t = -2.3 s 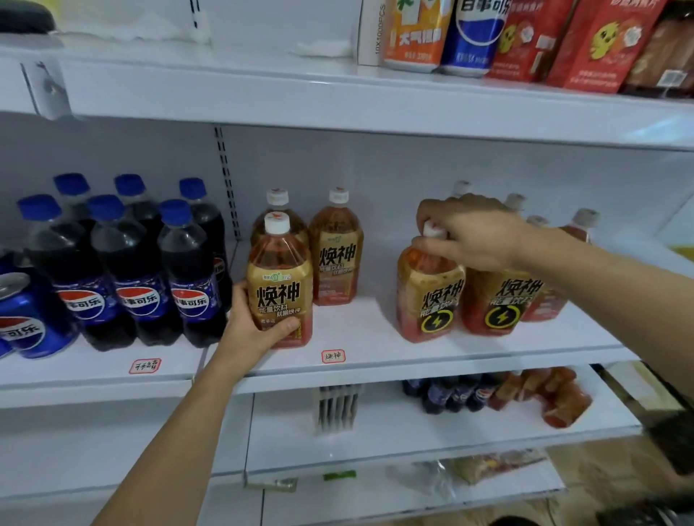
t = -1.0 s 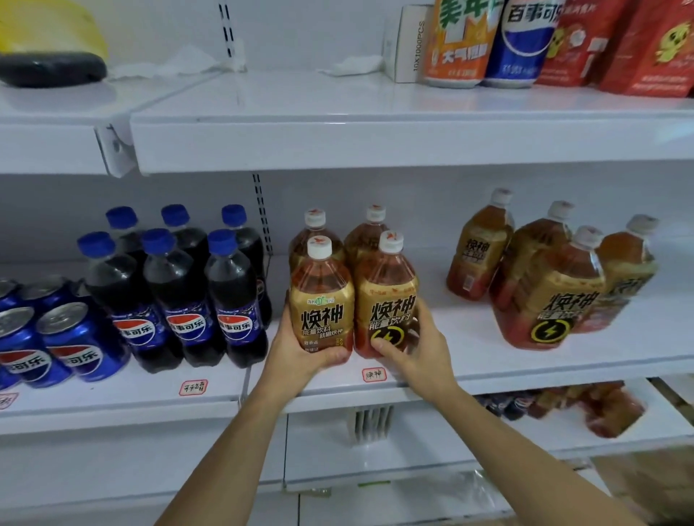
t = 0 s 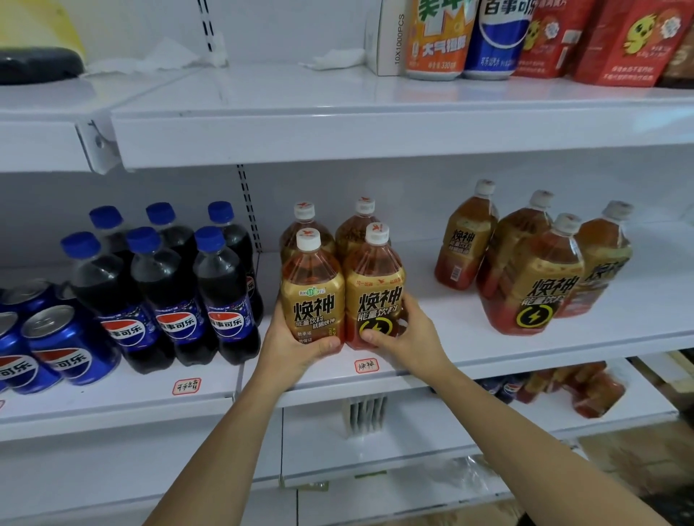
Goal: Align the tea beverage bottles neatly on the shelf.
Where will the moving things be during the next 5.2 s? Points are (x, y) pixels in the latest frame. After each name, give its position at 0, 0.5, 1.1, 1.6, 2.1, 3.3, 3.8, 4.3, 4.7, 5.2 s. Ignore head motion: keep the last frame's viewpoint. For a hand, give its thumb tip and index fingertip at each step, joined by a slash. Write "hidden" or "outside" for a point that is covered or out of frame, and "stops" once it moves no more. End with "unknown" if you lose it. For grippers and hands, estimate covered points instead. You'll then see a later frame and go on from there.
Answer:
amber drink bottle with gold label: (466, 239) (466, 239) (466, 239) (468, 242) (433, 251) (413, 254) (407, 224) stops
amber drink bottle with lightning label: (514, 239) (514, 239) (514, 239) (514, 239) (514, 239) (514, 239) (516, 257) (519, 273) (468, 293) (445, 286)
left hand: (345, 344)/(304, 298) (341, 344)/(305, 298) (335, 340)/(303, 300) (341, 345)/(307, 307) (351, 345)/(309, 307) (340, 343)/(317, 309) (355, 343)/(314, 311) stops
right hand: (359, 332)/(386, 291) (357, 340)/(381, 296) (360, 343)/(389, 290) (481, 195)/(471, 172) (429, 198)/(457, 198) (420, 192)/(428, 196) unknown

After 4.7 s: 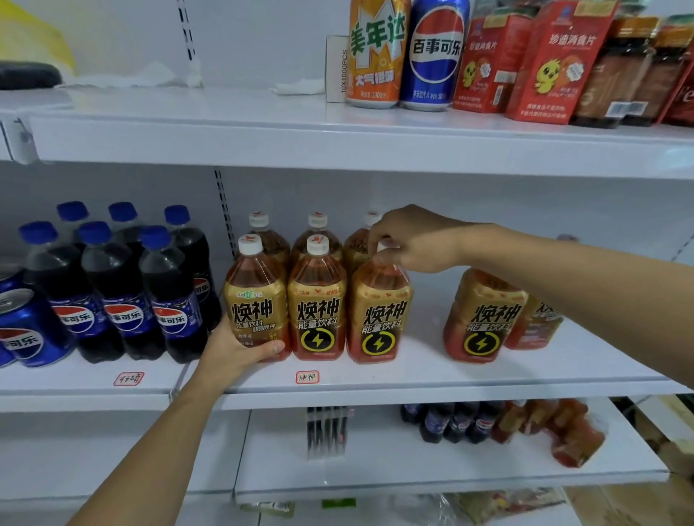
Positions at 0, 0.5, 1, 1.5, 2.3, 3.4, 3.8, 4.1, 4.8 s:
amber drink bottle with lightning label: (484, 309) (484, 309) (484, 309) (484, 309) (429, 299) stops
amber drink bottle with gold label: (541, 306) (541, 306) (541, 306) (541, 306) (541, 306) (454, 242) (414, 243) (416, 241) (417, 238)
right hand: (373, 257)/(375, 255) (383, 303)/(372, 230) (374, 284)/(369, 237) (418, 224)/(429, 224) (421, 244)/(424, 248) (444, 209)/(458, 205) (408, 225)/(430, 233) (421, 204)/(427, 224) (413, 344)/(439, 309)

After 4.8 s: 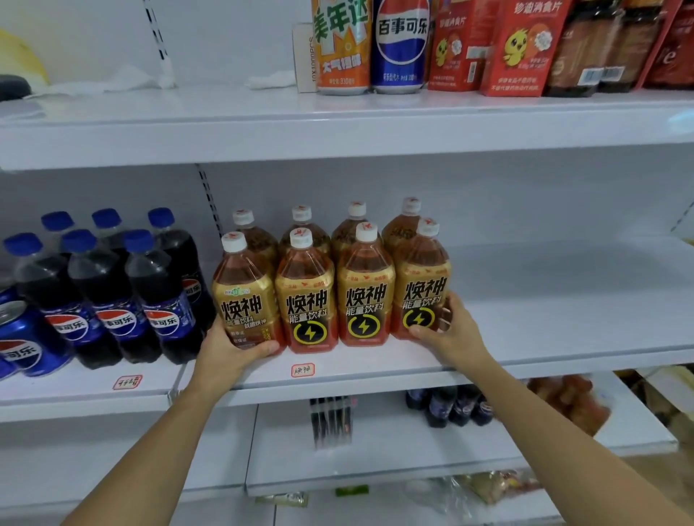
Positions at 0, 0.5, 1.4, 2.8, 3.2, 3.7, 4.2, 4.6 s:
right hand: (407, 331)/(432, 295) (363, 320)/(383, 301) (284, 241)/(291, 229) (356, 239)/(363, 230) (353, 239)/(362, 232) (353, 238)/(362, 232) (425, 256)/(450, 228) (417, 316)/(431, 271)

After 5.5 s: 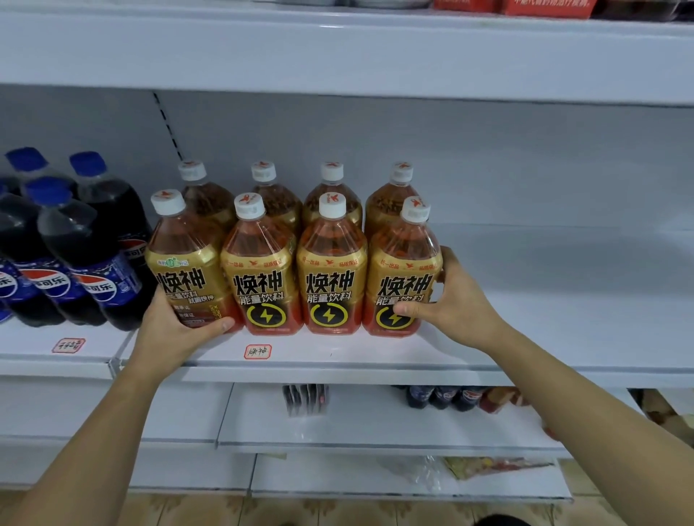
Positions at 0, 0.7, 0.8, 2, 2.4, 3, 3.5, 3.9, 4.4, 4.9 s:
left hand: (236, 330)/(203, 288) (236, 330)/(203, 284) (236, 330)/(205, 287) (240, 328)/(202, 283) (240, 329)/(202, 284) (237, 328)/(201, 281) (234, 327)/(195, 277) (196, 306)/(161, 268) (215, 342)/(227, 341) (208, 326)/(150, 262)
right hand: (392, 305)/(416, 255) (403, 183)/(408, 165) (387, 197)/(382, 185) (314, 191)/(311, 186) (317, 195)/(314, 191) (262, 195)/(271, 195) (241, 187)/(247, 180) (364, 186)/(357, 177) (384, 316)/(378, 315) (376, 316)/(403, 266)

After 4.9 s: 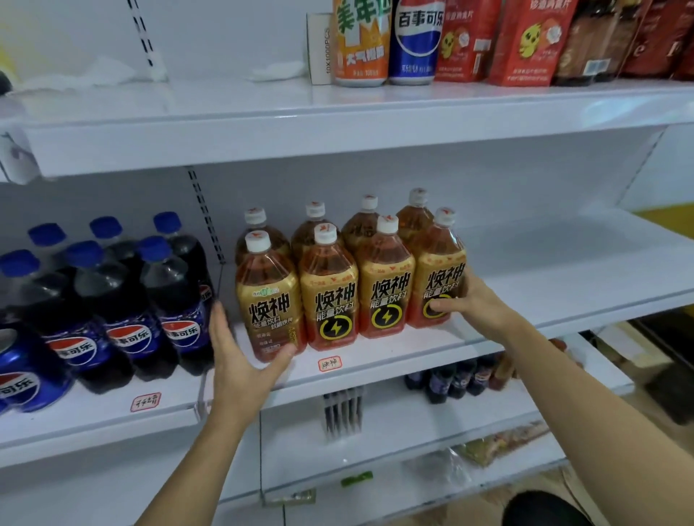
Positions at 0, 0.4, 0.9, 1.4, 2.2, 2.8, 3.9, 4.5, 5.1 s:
left hand: (297, 344)/(225, 302) (298, 347)/(262, 306) (295, 344)/(258, 308) (298, 345)/(257, 310) (258, 388)/(211, 345) (15, 394)/outside (45, 343)/(79, 326) (61, 347)/(92, 340) (60, 345)/(91, 338)
right hand: (426, 307)/(431, 265) (424, 306)/(426, 270) (423, 308)/(425, 272) (421, 310)/(424, 272) (316, 352)/(317, 322) (139, 317)/(136, 282) (207, 305)/(202, 303) (205, 311)/(213, 313) (197, 314)/(204, 315)

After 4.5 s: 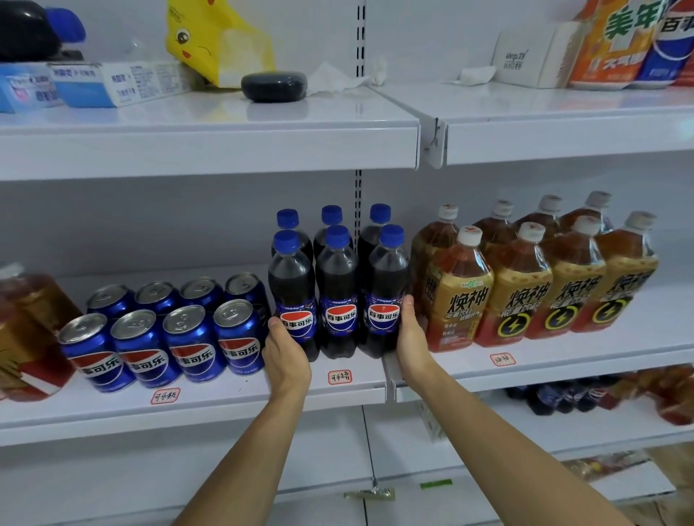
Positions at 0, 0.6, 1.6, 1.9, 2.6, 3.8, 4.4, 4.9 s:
left hand: (272, 319)/(282, 316) (273, 317)/(283, 314) (220, 385)/(242, 367) (46, 387)/(66, 372) (117, 371)/(76, 322) (48, 333)/(98, 313) (143, 371)/(77, 313) (136, 369)/(76, 312)
right hand: (407, 297)/(395, 300) (405, 299)/(392, 301) (322, 389)/(319, 376) (242, 382)/(230, 361) (196, 346)/(201, 302) (238, 322)/(226, 299) (185, 371)/(243, 315) (192, 362)/(254, 318)

